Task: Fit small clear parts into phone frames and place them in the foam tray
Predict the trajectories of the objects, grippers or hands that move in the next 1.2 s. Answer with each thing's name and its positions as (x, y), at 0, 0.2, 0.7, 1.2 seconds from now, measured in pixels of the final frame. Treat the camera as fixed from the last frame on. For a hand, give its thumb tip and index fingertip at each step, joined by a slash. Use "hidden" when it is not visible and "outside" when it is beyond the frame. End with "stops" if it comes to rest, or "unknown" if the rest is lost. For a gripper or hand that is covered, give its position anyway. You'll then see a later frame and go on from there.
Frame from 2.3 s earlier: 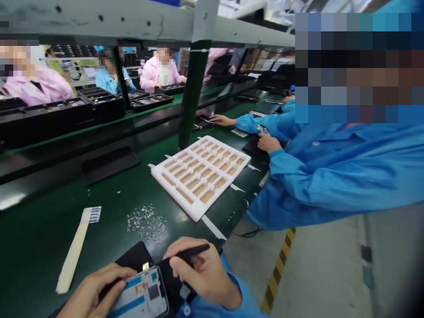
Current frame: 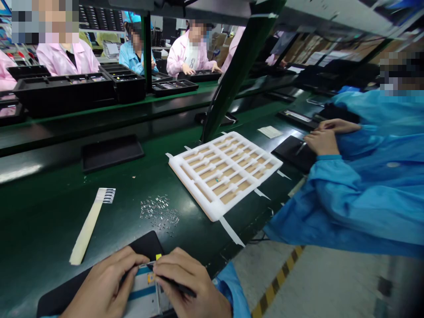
silver phone frame with blue strips: (142, 292) (143, 292) (148, 279) (148, 279)
black tweezers: (174, 283) (174, 283) (199, 246) (198, 238)
left hand: (142, 265)/(153, 260) (138, 269)/(143, 258) (110, 218)/(107, 209) (106, 206)/(106, 198)
right hand: (158, 279)/(149, 275) (158, 276)/(150, 276) (185, 244)/(178, 245) (188, 233)/(181, 234)

